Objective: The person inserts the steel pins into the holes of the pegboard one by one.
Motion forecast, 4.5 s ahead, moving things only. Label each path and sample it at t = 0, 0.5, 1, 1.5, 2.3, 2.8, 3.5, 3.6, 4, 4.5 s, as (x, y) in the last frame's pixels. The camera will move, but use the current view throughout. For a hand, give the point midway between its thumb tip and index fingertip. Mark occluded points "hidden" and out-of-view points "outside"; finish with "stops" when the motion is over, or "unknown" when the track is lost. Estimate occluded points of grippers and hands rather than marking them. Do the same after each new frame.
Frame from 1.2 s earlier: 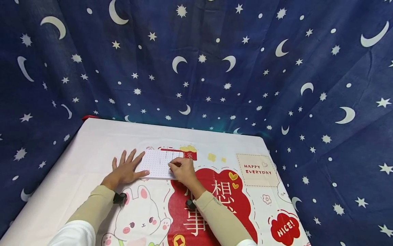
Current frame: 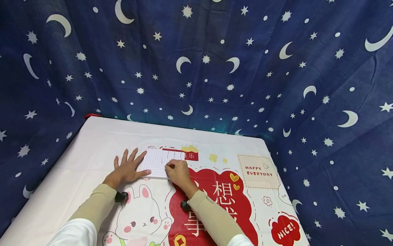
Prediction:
thin steel pin: hidden hidden hidden hidden hidden (190, 170) (192, 168) (192, 168) (185, 164) (179, 162)
right hand: (166, 168) (166, 169) (165, 168) (165, 168) (189, 170) (190, 177) (193, 171) (193, 169) (185, 164) (179, 162)

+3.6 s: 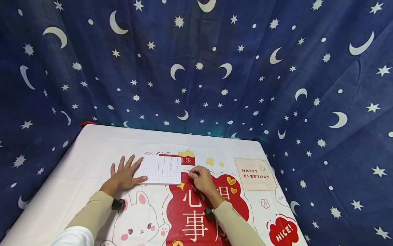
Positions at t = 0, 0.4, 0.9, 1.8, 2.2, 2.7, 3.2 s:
thin steel pin: (189, 172) (182, 168) (175, 167) (172, 168) (172, 169) stops
right hand: (189, 173) (182, 169) (176, 167) (173, 170) (172, 170) stops

